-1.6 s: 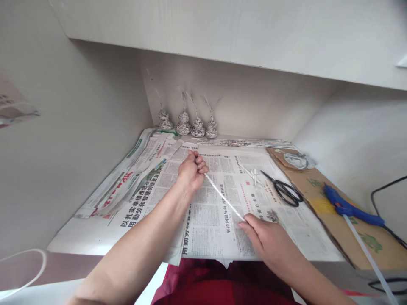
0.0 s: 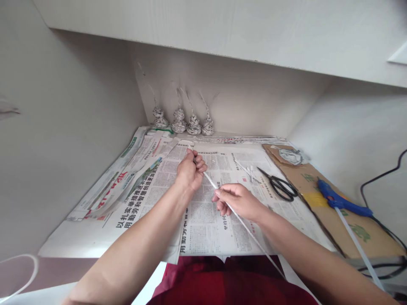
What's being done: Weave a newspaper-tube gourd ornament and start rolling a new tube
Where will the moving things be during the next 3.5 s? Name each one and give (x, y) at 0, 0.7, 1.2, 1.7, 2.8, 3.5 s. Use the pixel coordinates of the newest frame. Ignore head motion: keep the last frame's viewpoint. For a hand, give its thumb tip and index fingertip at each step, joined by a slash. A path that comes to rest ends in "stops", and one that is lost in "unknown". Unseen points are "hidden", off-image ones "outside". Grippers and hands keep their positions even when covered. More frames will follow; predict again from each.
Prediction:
long thin rolled newspaper tube: (228, 204) (229, 202) (234, 209) stops
right hand: (214, 190)/(214, 201) (235, 210)/(237, 223) (254, 233)/(253, 250) (257, 228)/(254, 250) (258, 231)/(256, 252) (260, 234)/(261, 259)

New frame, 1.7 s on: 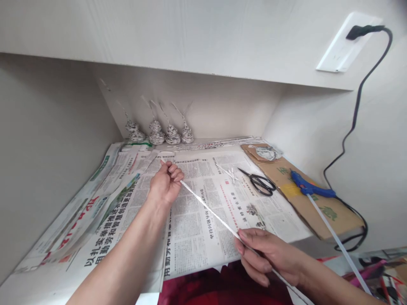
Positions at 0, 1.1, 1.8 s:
right hand: (239, 231)/(239, 254) (241, 233)/(242, 255) (242, 236)/(247, 262)

